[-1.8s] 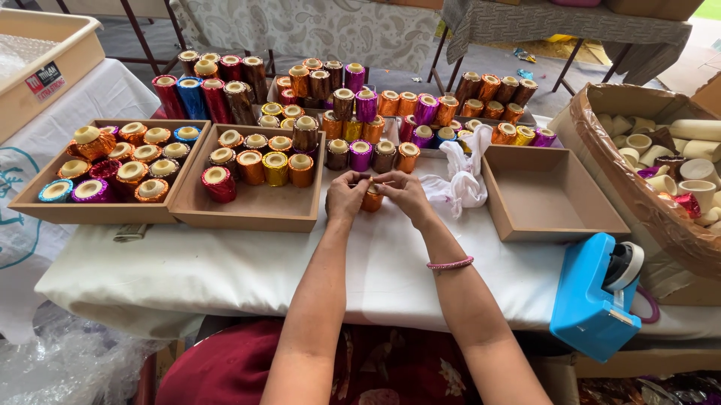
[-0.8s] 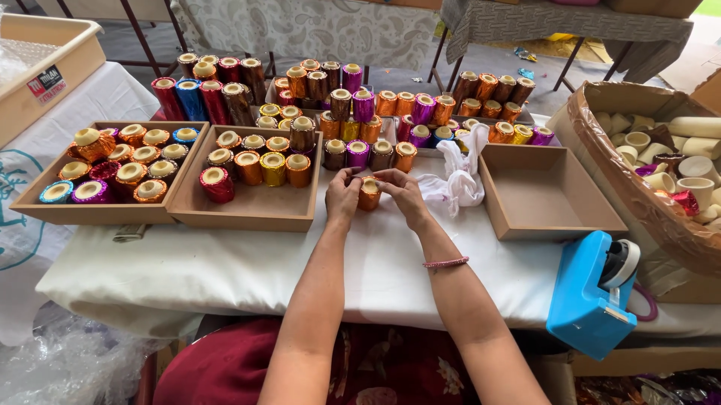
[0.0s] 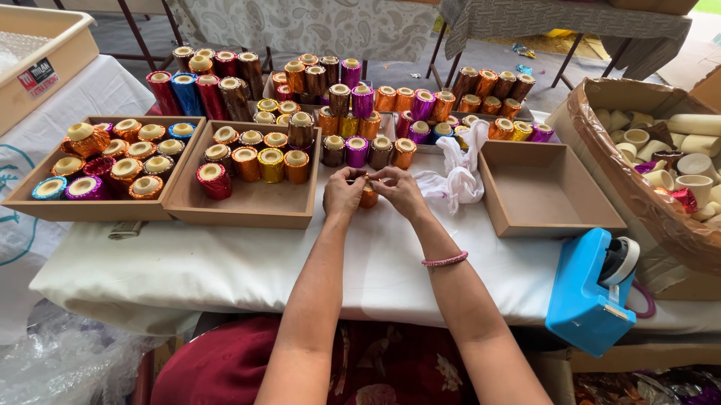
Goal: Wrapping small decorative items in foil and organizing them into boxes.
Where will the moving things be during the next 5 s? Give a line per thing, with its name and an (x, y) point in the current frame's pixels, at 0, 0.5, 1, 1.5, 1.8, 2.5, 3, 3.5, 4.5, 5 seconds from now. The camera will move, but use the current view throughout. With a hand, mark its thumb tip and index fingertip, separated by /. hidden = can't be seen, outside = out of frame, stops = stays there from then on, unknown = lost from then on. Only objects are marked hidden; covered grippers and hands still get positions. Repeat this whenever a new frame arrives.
orange foil-wrapped candle: (367, 194) (370, 190) (341, 158) (240, 179) stops
plain cream candle: (694, 190) (694, 190) (694, 190) (694, 190) (694, 190) (694, 190) (694, 190) (711, 185) outside (624, 102)
left hand: (365, 176)/(362, 174) (366, 171)/(364, 163) (357, 160)/(337, 127) (250, 187)/(238, 144) (232, 188)/(230, 141) (369, 168)/(379, 137) (382, 178)/(379, 165) (377, 178)/(373, 169) (373, 181)/(371, 170) (390, 184)/(386, 173)
right hand: (372, 184)/(371, 177) (383, 172)/(377, 164) (384, 168)/(379, 163) (375, 172)/(377, 162) (373, 174)/(378, 162) (380, 172)/(390, 151) (446, 156)/(447, 151) outside (698, 202)/(712, 181) (640, 121)/(657, 119)

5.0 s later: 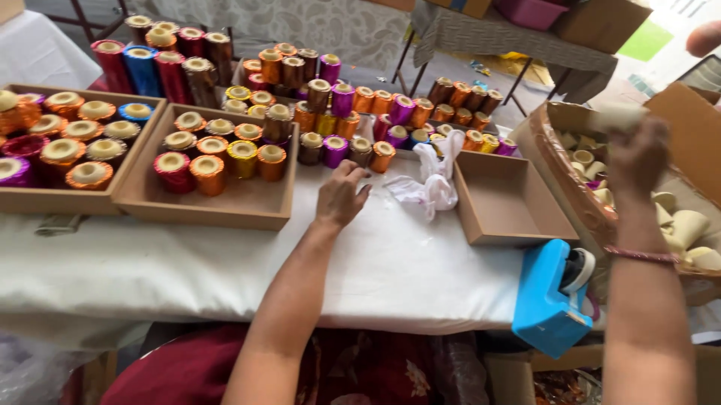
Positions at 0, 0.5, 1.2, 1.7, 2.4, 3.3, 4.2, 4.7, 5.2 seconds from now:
plain cream candle: (616, 118) (354, 175) (346, 177) (351, 172) (327, 158) (344, 178) stops
white wiping cloth: (433, 182) (433, 182) (374, 176) (355, 203) (346, 204) (354, 182) (357, 175) (351, 189) (353, 195)
left hand: (371, 187)/(367, 176) (343, 154)/(353, 158) (337, 157)/(343, 167) (335, 156)/(345, 160) (311, 151)/(315, 153) (333, 155)/(339, 163) (336, 156)/(340, 170) (339, 156)/(338, 171) (339, 159)/(343, 168)
right hand: (612, 133)/(627, 132) (388, 165)/(385, 157) (388, 163)/(386, 150) (355, 174)/(365, 166) (347, 204)/(347, 190) (355, 179)/(357, 164) stops

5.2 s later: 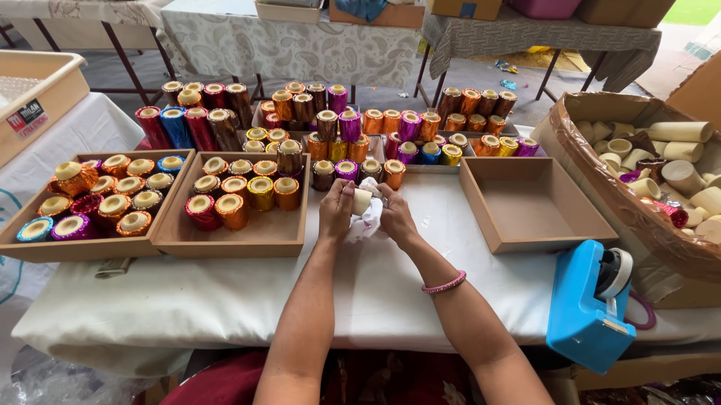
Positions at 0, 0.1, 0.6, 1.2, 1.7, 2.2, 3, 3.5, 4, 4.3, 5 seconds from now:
plain cream candle: (359, 201) (359, 202) (359, 202) (357, 192) (346, 208) (364, 193) (350, 204) (360, 190) (349, 197) (352, 204) (345, 191)
white wiping cloth: (366, 216) (368, 212) (371, 195) (381, 202) (359, 194) (379, 204) (366, 186) (374, 212) (363, 185) (363, 180) (365, 208)
left hand: (351, 182)/(355, 190) (350, 180)/(353, 192) (352, 180)/(355, 193) (355, 181)/(351, 178) (353, 196)/(356, 197) (366, 187)/(358, 177) (336, 180)/(347, 192) (349, 180)/(348, 176) (334, 176)/(345, 182) (338, 184)/(348, 195) (348, 182)/(341, 182)
right hand: (367, 201)/(368, 189) (370, 202)/(370, 188) (372, 200)/(371, 185) (379, 196)/(369, 194) (367, 206)/(360, 193) (380, 193)/(370, 190) (369, 207)/(364, 185) (376, 198)/(365, 197) (369, 209)/(363, 196) (378, 204)/(362, 185) (372, 197)/(367, 190)

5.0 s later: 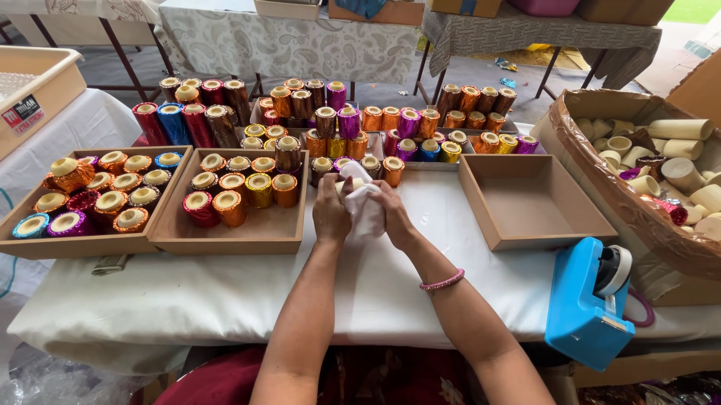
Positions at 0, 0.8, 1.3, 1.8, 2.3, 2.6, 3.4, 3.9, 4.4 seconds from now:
plain cream candle: (345, 188) (359, 199) (364, 193) (362, 196) (360, 183) (366, 190) (353, 186) (347, 195) (363, 197)
white wiping cloth: (364, 205) (372, 214) (380, 219) (370, 183) (377, 169) (379, 217) (381, 210) (365, 237) (371, 223)
left hand: (348, 179)/(340, 179) (349, 179)/(352, 186) (369, 187)/(358, 180) (370, 208)/(358, 180) (367, 186)/(355, 171) (379, 201)/(362, 175) (374, 193)/(346, 175) (334, 175)/(341, 188) (360, 181)/(358, 185)
right hand: (372, 194)/(366, 187) (368, 202)/(365, 188) (383, 192)/(387, 179) (370, 208)/(371, 195) (373, 191)/(377, 166) (386, 178)/(376, 183) (388, 180)/(392, 194) (364, 215)/(364, 192) (380, 198)/(371, 175)

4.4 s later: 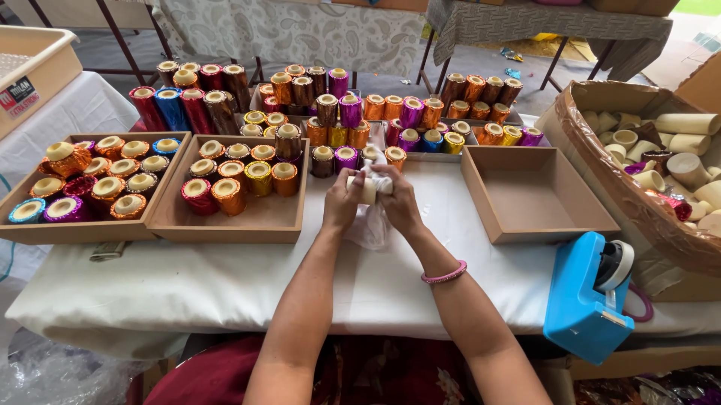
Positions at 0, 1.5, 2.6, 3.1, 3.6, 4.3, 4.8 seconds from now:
plain cream candle: (364, 190) (340, 187) (364, 185) (363, 185) (366, 185) (361, 193) (349, 194)
white wiping cloth: (372, 216) (358, 199) (371, 220) (370, 219) (371, 217) (368, 215) (365, 202)
left hand: (362, 173)/(359, 178) (325, 167)/(341, 168) (362, 174)/(352, 171) (359, 171)/(352, 171) (362, 173)/(354, 169) (353, 171)/(358, 182) (336, 167)/(345, 179)
right hand: (381, 191)/(373, 168) (364, 196)/(349, 168) (375, 184)/(369, 177) (374, 183)/(369, 180) (379, 188)/(378, 171) (376, 191)/(372, 174) (368, 196)/(359, 192)

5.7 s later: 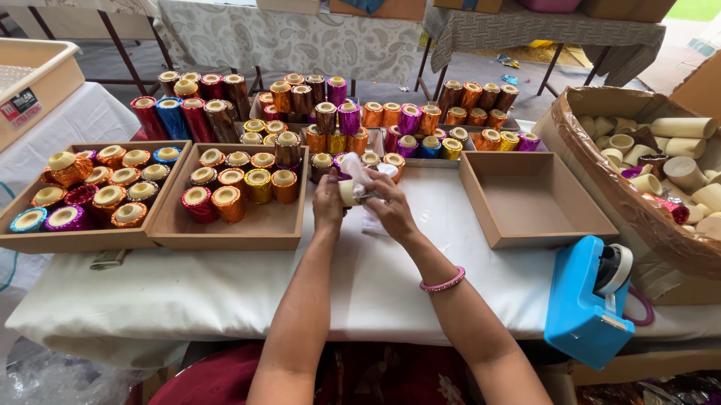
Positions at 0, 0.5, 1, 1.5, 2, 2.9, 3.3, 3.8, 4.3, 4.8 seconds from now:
plain cream candle: (348, 192) (348, 195) (361, 192) (369, 186) (359, 182) (370, 190) (353, 182) (364, 199) (364, 196) (363, 178)
white wiping cloth: (363, 182) (365, 187) (373, 207) (381, 214) (380, 210) (384, 213) (378, 209) (379, 187) (383, 199) (384, 210)
left hand: (335, 172)/(346, 179) (328, 175)/(343, 188) (348, 170)/(351, 182) (374, 189)/(361, 172) (357, 178)/(353, 168) (364, 178)/(361, 171) (353, 175)/(349, 170) (356, 176)/(358, 188) (358, 177)/(363, 188) (370, 181)/(361, 168)
right hand: (369, 200)/(364, 188) (368, 188)/(369, 177) (371, 192)/(367, 179) (380, 186)/(377, 182) (373, 193)/(372, 182) (381, 190)/(377, 175) (374, 195)/(367, 184) (376, 200)/(371, 167) (378, 194)/(372, 179) (379, 186)/(376, 171)

